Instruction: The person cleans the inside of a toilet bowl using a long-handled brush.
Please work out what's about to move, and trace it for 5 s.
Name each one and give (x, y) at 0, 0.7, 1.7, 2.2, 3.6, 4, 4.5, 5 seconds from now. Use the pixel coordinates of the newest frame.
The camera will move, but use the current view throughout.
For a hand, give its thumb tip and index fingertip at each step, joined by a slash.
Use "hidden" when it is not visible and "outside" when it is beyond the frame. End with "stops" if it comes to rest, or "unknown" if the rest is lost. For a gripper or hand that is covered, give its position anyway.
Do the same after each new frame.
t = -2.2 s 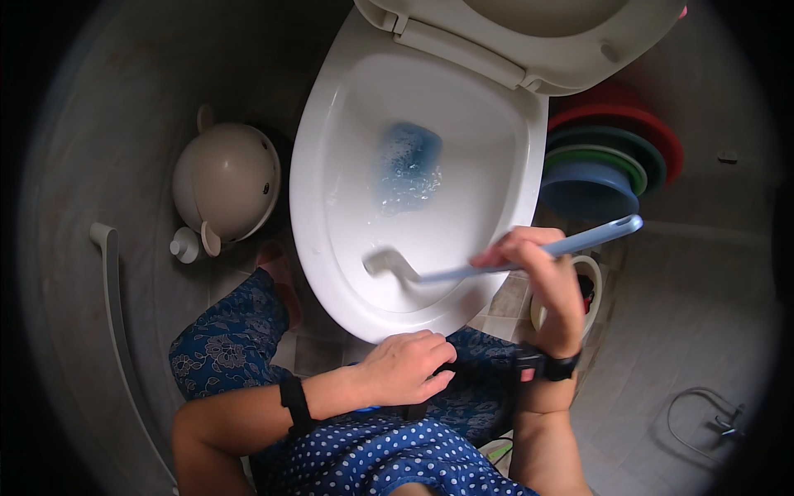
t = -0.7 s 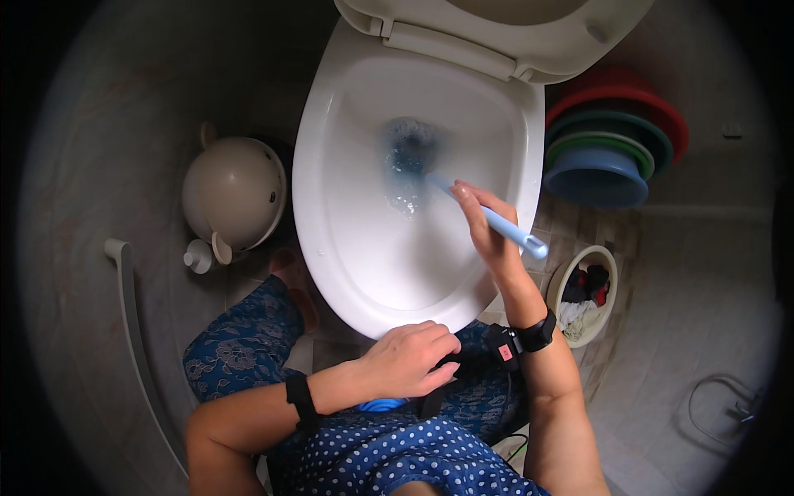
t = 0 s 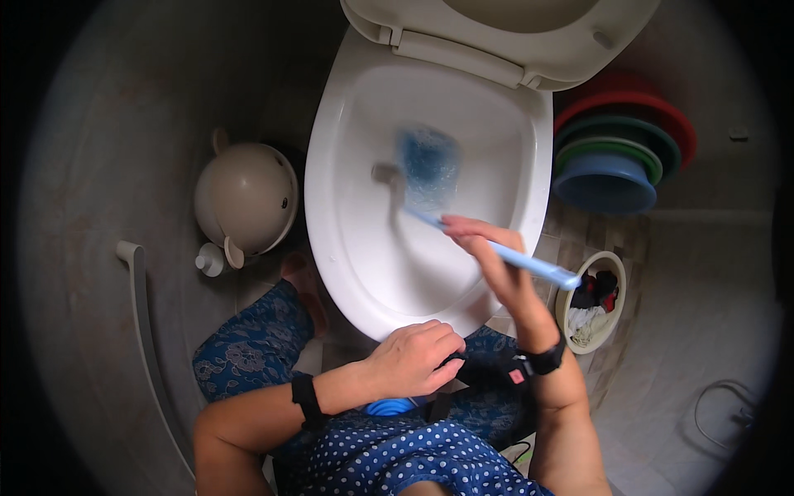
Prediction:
light blue long-handled toilet brush: (449, 228) (462, 214) (402, 196) (383, 221) (425, 326) (413, 353) (408, 363) (399, 354)
left hand: (456, 365)/(455, 355) (434, 305)/(434, 296) (281, 191)/(285, 181) (278, 189)/(281, 179) (263, 180)/(267, 168) (269, 179)/(270, 168) stops
right hand: (482, 250)/(463, 245) (485, 238)/(474, 224) (443, 231)/(420, 223) (412, 246)/(394, 237) (448, 361)/(430, 356) (449, 404)/(435, 400) (435, 416)/(427, 407) (435, 402)/(420, 397)

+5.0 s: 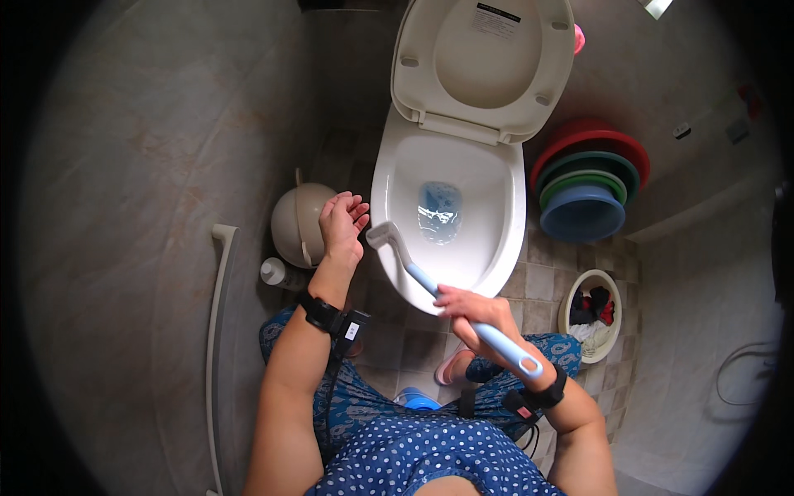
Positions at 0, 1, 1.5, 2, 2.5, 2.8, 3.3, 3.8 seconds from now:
light blue long-handled toilet brush: (438, 293) (465, 234) (472, 252) (456, 303) (462, 324) (455, 314) (487, 354) (475, 351)
left hand: (348, 198)/(347, 193) (352, 198)/(352, 192) (346, 196)/(346, 190) (346, 197)/(346, 191) (348, 197)/(348, 191) (358, 197)/(357, 192) (370, 199)/(369, 194) (378, 203)/(377, 197)
right hand: (465, 332)/(454, 325) (462, 236)/(458, 232) (488, 262)/(477, 249) (475, 317)/(461, 310) (490, 347)/(477, 342) (476, 337)/(465, 331) (497, 372)/(487, 366) (485, 374)/(478, 364)

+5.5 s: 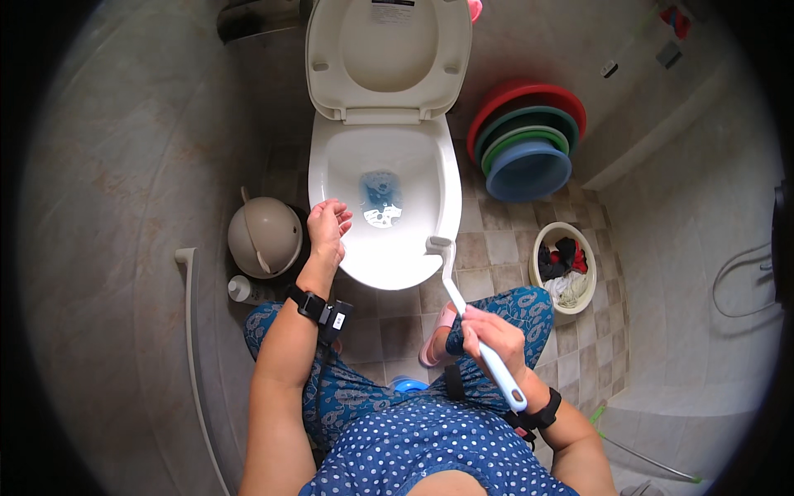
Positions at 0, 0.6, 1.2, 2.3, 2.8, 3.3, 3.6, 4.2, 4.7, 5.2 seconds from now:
light blue long-handled toilet brush: (466, 315) (470, 311) (478, 269) (483, 236) (480, 202) (476, 184) (487, 194) (487, 186) (496, 193) (500, 199)
left hand: (337, 204)/(335, 200) (341, 206)/(339, 202) (353, 209)/(352, 204) (368, 212)/(369, 208) (373, 215)/(373, 211) (376, 216)/(378, 214) (371, 217)/(371, 215) (378, 220)/(378, 217) stops
right hand: (467, 336)/(468, 333) (476, 322)/(475, 320) (482, 284)/(482, 281) (493, 238)/(490, 235) (485, 203)/(483, 201) (481, 183)/(480, 181) (496, 203)/(493, 202) (492, 175)/(488, 174) (501, 188)/(498, 186) (506, 194)/(502, 192)

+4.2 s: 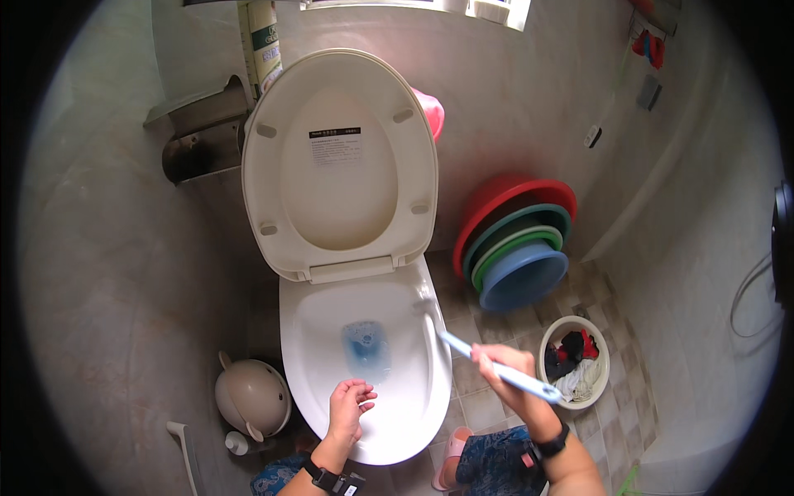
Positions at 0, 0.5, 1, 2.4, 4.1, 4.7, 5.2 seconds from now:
light blue long-handled toilet brush: (474, 353) (484, 362) (490, 366) (443, 380) (456, 329) (432, 328) (430, 327)
right hand: (478, 342)/(474, 338) (489, 357)/(486, 352) (496, 360)/(492, 356) (459, 402)/(459, 392) (466, 350)/(455, 342) (441, 350)/(430, 341) (437, 350)/(428, 341)

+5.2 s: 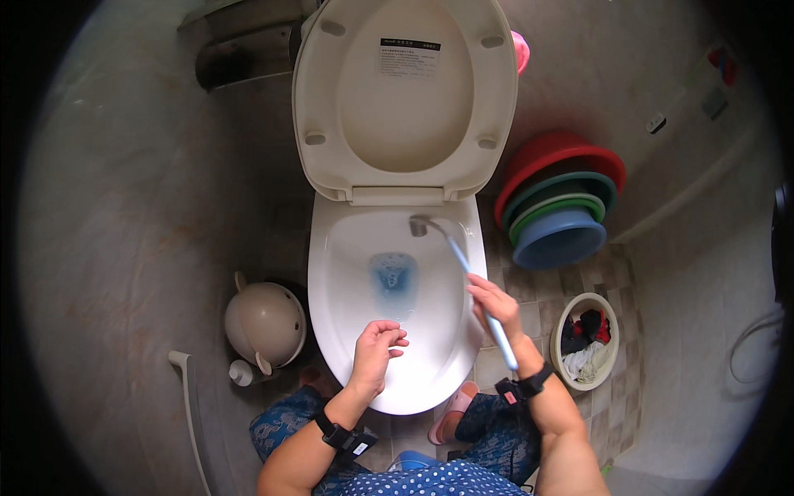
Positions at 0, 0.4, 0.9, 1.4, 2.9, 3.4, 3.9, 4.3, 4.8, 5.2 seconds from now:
light blue long-handled toilet brush: (470, 273) (483, 274) (478, 273) (463, 269) (448, 265) (444, 263) (436, 298) (422, 326) (399, 331) (378, 316)
right hand: (472, 299)/(466, 288) (483, 302)/(479, 291) (480, 299)/(473, 289) (464, 297)/(456, 286) (450, 292)/(439, 281) (447, 288)/(437, 276) (442, 312)/(439, 301) (434, 328)/(417, 326) (414, 353)/(406, 333) (397, 336)/(383, 322)

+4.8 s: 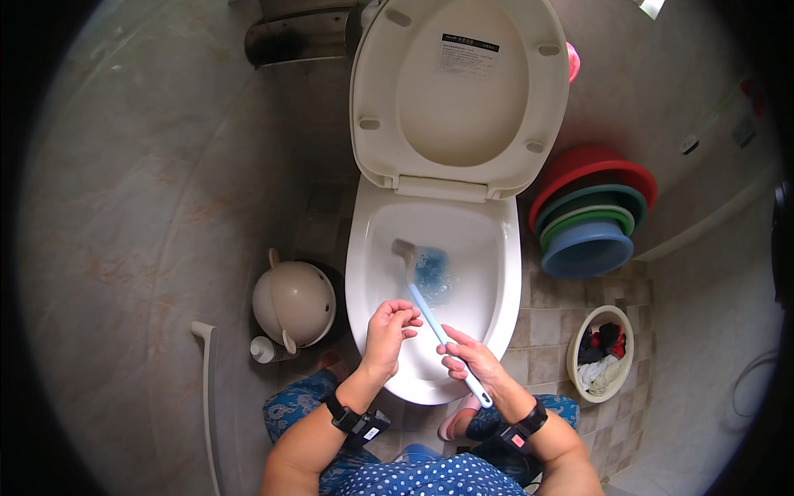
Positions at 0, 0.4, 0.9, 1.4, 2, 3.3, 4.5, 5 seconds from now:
light blue long-handled toilet brush: (433, 321) (415, 305) (410, 320) (425, 346) (447, 316) (427, 354) (418, 340) (411, 304)
left hand: (409, 310)/(410, 306) (401, 314)/(403, 308) (395, 317)/(395, 311) (432, 348)/(424, 344) (443, 359)/(440, 331) (421, 367)/(427, 350) (408, 333)/(408, 320) (410, 324)/(409, 295)
right hand: (446, 345)/(439, 325) (432, 326)/(418, 311) (442, 352)/(424, 334) (452, 374)/(437, 358) (468, 344)/(461, 323) (465, 384)/(446, 367) (447, 361)/(430, 340) (434, 326)/(417, 309)

